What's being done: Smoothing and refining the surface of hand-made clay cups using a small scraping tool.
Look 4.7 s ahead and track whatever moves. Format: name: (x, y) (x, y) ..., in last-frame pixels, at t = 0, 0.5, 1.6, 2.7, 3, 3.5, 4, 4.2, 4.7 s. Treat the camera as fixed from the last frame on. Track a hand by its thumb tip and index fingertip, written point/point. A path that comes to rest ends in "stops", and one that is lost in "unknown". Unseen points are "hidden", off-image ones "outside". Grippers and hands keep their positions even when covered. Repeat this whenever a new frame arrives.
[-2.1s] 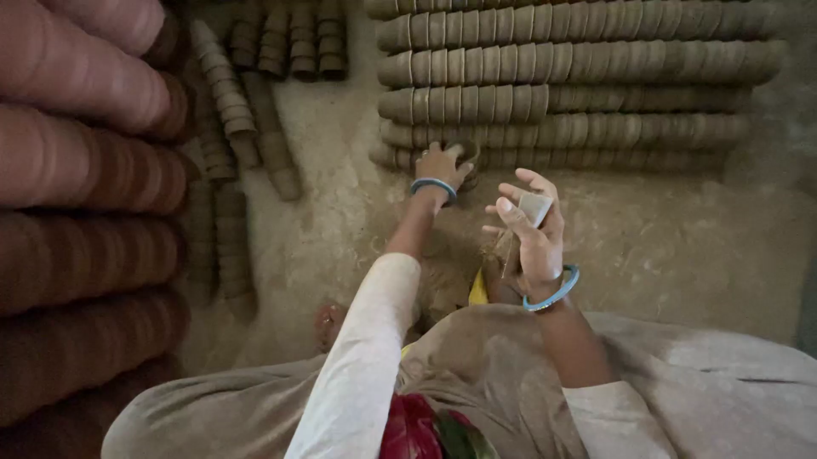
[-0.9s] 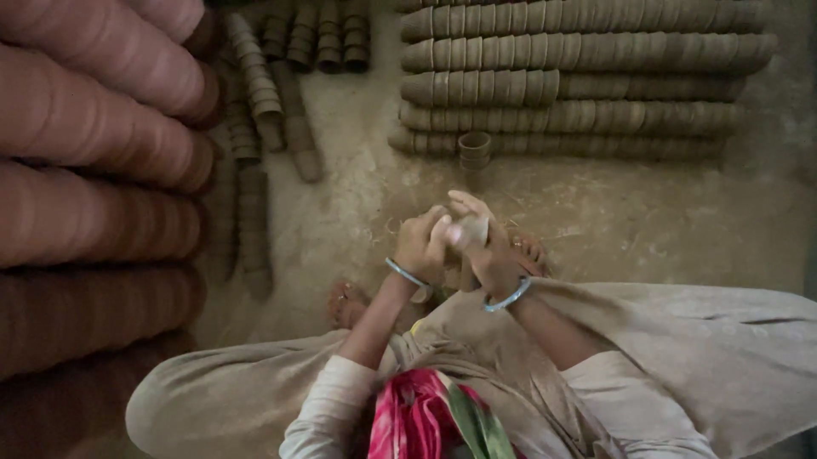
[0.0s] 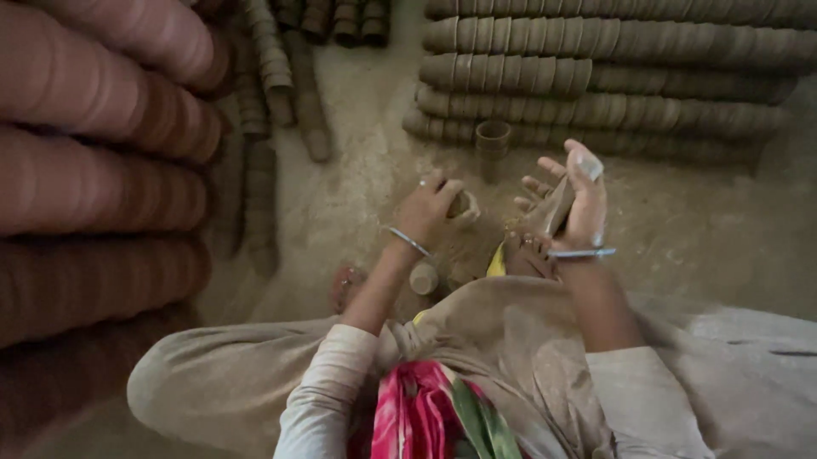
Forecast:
curved grey scraping tool: (562, 199) (561, 193) (455, 236) (508, 216) (512, 209) (518, 197) (524, 184) (556, 182) (524, 204)
small clay cup: (492, 135) (492, 135) (462, 224) (487, 234) (454, 204) (449, 202) hidden hidden hidden
small clay cup: hidden hidden hidden hidden (488, 181) (499, 175) (454, 181) (450, 192) (446, 215)
small clay cup: hidden hidden (483, 171) (483, 171) (483, 171) (493, 162) (468, 160) (514, 142) (515, 204)
left hand: (474, 213)/(460, 190) (491, 169)/(475, 140) (458, 193)/(479, 196) (498, 241)/(484, 232) (475, 217)/(464, 191) (469, 205)/(455, 181) (475, 201)/(445, 151) (438, 181)/(451, 190) (423, 199)/(442, 208)
right hand: (579, 157)/(573, 145) (564, 161)/(566, 143) (438, 254)/(456, 188) (500, 165)/(505, 145) (492, 196)/(497, 178) (499, 184)/(511, 171) (505, 172)/(510, 169) (544, 157)/(545, 154) (509, 224)/(520, 211)

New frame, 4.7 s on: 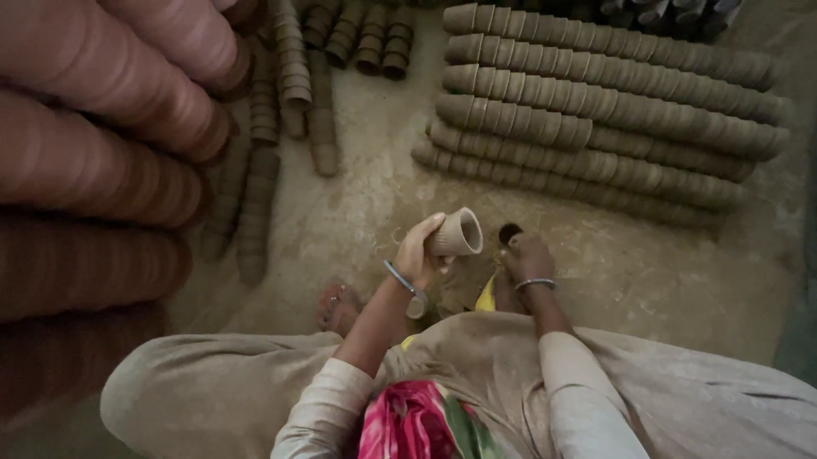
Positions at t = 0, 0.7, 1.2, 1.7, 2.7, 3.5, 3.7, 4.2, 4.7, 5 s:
curved grey scraping tool: (533, 231) (489, 255) (474, 248) (478, 252) (487, 261) (489, 248) (477, 242) (481, 228) (530, 237) (466, 260)
small clay cup: (456, 235) (466, 247) (462, 252) (469, 226) hidden hidden hidden hidden hidden hidden
small clay cup: (511, 236) (518, 229) (518, 229) (494, 230) (456, 232) (469, 252) (460, 243) (462, 247) (449, 252) (450, 259)
left hand: (436, 216)/(452, 227) (468, 228)/(474, 233) (467, 247)/(476, 243) (483, 238)/(476, 211) (446, 201)/(459, 206) (467, 230)/(472, 224) (463, 226)/(475, 222) (459, 232)/(468, 222) (432, 216)/(455, 232) (472, 251)/(483, 248)
right hand: (500, 255)/(512, 244) (477, 245)/(480, 212) (460, 250)/(469, 207) (495, 238)/(507, 221) (470, 288)/(468, 211) (514, 233)/(484, 197) (470, 225)/(475, 183) (474, 193)/(463, 174) (540, 201)/(522, 184) (428, 287)/(429, 228)

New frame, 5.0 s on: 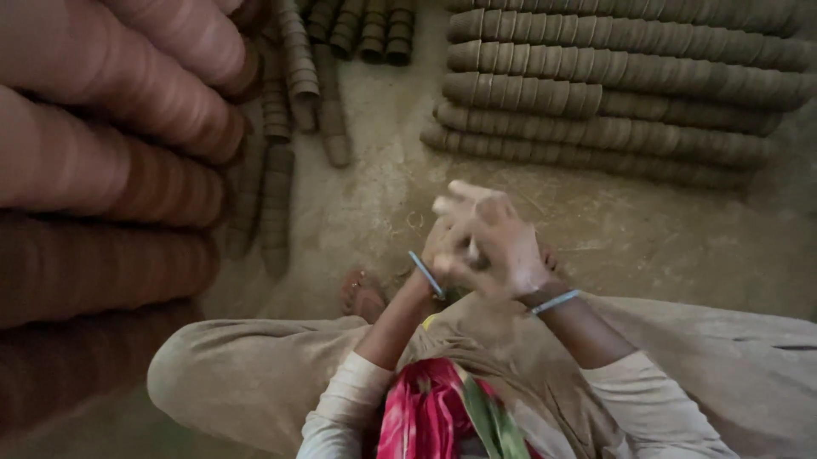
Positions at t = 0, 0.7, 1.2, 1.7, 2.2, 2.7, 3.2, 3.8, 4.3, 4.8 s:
curved grey scraping tool: (477, 242) (575, 202) (514, 232) (608, 205) (740, 167) (763, 171) (718, 139) (697, 133) (718, 131) (716, 127)
small clay cup: (465, 245) (492, 198) (488, 209) hidden hidden hidden hidden hidden hidden hidden
long stack of nested clay cups: (484, 219) (485, 223) (486, 225) (493, 232) (739, 143) (751, 150) (697, 123) (664, 97) stops
left hand: (486, 234)/(497, 231) (516, 204)/(503, 179) (493, 228)/(491, 200) (515, 255)/(497, 220) (634, 191)/(671, 129) (684, 123)/(697, 114) (640, 137)/(660, 97) (417, 215)/(409, 201) (352, 236)/(343, 236) (347, 252)/(331, 247)
right hand: (441, 271)/(438, 213) (599, 156)/(578, 153) (509, 203)/(507, 213) (505, 204)/(495, 206) (755, 139)/outside (794, 154)/outside (743, 118)/(803, 136) (714, 108)/(774, 131) (720, 100)/(762, 114) (671, 87)/(721, 84)

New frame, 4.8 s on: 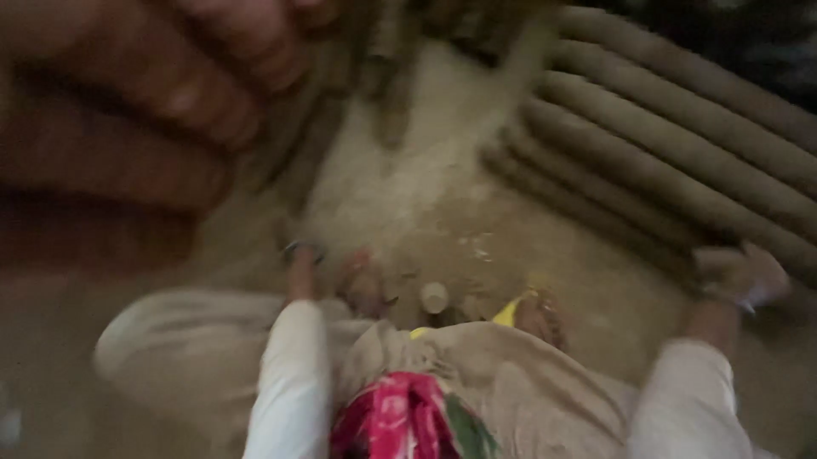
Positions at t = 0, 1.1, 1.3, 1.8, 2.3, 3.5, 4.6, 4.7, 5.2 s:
curved grey scraping tool: (723, 263) (639, 252) (627, 259) (563, 265) (540, 267) (454, 298) (464, 293) (472, 279) (553, 286)
small clay cup: hidden hidden hidden (397, 210) (403, 235) (438, 290) (442, 299) (451, 311) (460, 265)
small clay cup: hidden hidden hidden (398, 223) hidden (395, 258) stops
left hand: (317, 244)/(302, 232) (327, 224)/(291, 196) (338, 231)/(301, 205) (416, 236)/(386, 206) (419, 250)/(407, 241) (445, 273)/(445, 275) (448, 277)/(452, 279) (450, 295)/(453, 291) (477, 261)/(475, 252)
right hand: (696, 207)/(745, 222) (643, 238)/(687, 219) (630, 244)/(673, 227) (566, 241)/(602, 226) (538, 245)/(572, 224) (440, 285)/(456, 251) (452, 274)/(466, 246) (464, 261)/(459, 239) (567, 255)/(573, 248)

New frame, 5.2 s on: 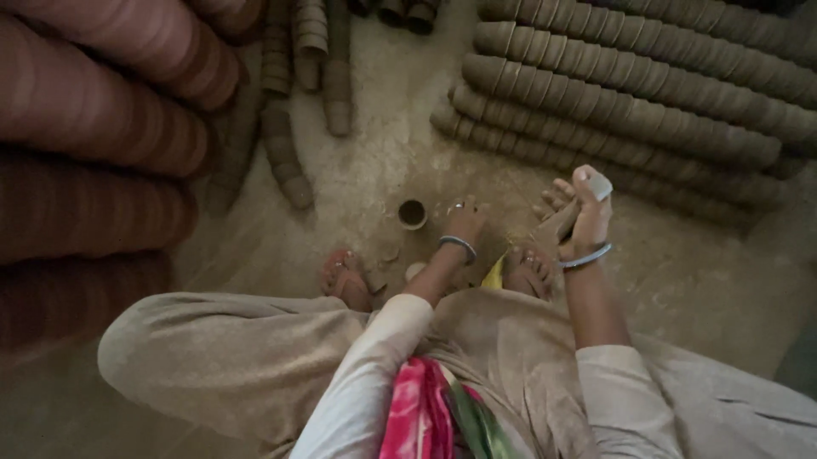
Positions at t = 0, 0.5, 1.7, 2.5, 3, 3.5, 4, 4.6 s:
curved grey scraping tool: (571, 210) (554, 203) (489, 242) (487, 233) (493, 228) (560, 210) (558, 210) (506, 223)
small clay cup: (411, 213) (414, 211) (468, 245) (468, 237) (474, 242) (458, 212) (458, 217) hidden
small clay cup: hidden hidden (403, 216) (403, 216) (403, 216) (403, 216) (407, 218) (452, 219)
left hand: (483, 210)/(479, 203) (412, 228)/(392, 186) (468, 221)/(468, 221) (464, 215)/(470, 212) (473, 214)/(472, 222) (478, 221)/(477, 198) (417, 234)/(411, 201) (454, 219)/(463, 197)
right hand: (582, 174)/(584, 169) (549, 176)/(558, 162) (480, 219)/(476, 196) (478, 207)/(474, 188) (483, 206)/(483, 185) (570, 174)/(568, 170) (560, 175)/(563, 163) (486, 213)/(505, 169)

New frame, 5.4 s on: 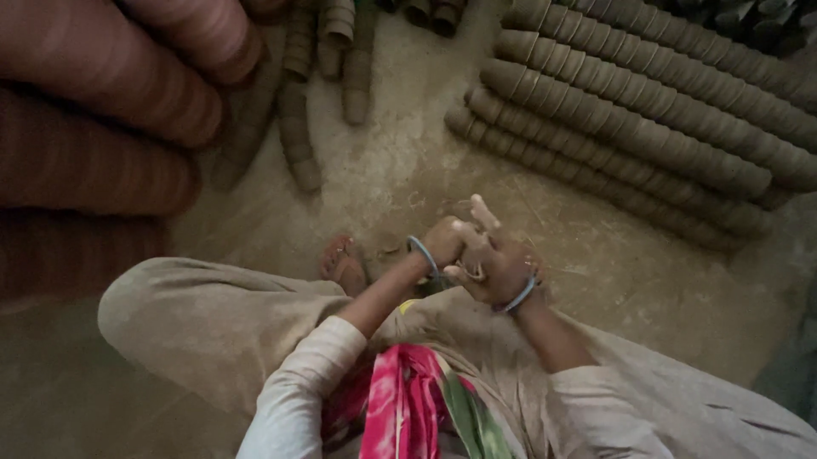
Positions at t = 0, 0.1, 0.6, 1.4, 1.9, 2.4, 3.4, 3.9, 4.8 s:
curved grey scraping tool: (475, 255) (480, 252) (478, 253) (565, 220) (552, 218) (545, 219) (487, 250) (482, 251) (587, 230)
small clay cup: (462, 245) (467, 244) (465, 246) (479, 196) (469, 214) (469, 214) hidden hidden hidden
small clay cup: hidden hidden hidden (309, 181) (309, 181) (307, 175) (472, 237) (474, 238) (489, 213)
left hand: (479, 234)/(483, 233) (479, 230)/(478, 237) (484, 241)/(484, 241) (494, 208)/(485, 182) (470, 204)/(459, 189) (343, 159)/(338, 159) (496, 238)/(509, 220) (499, 231)/(504, 224) (500, 203)/(491, 200)
right hand: (446, 271)/(459, 223) (469, 243)/(482, 208) (448, 262)/(456, 216) (583, 180)/(564, 178) (564, 182)/(550, 177) (551, 185)/(541, 181) (454, 264)/(468, 215) (453, 258)/(453, 219) (606, 190)/(588, 191)

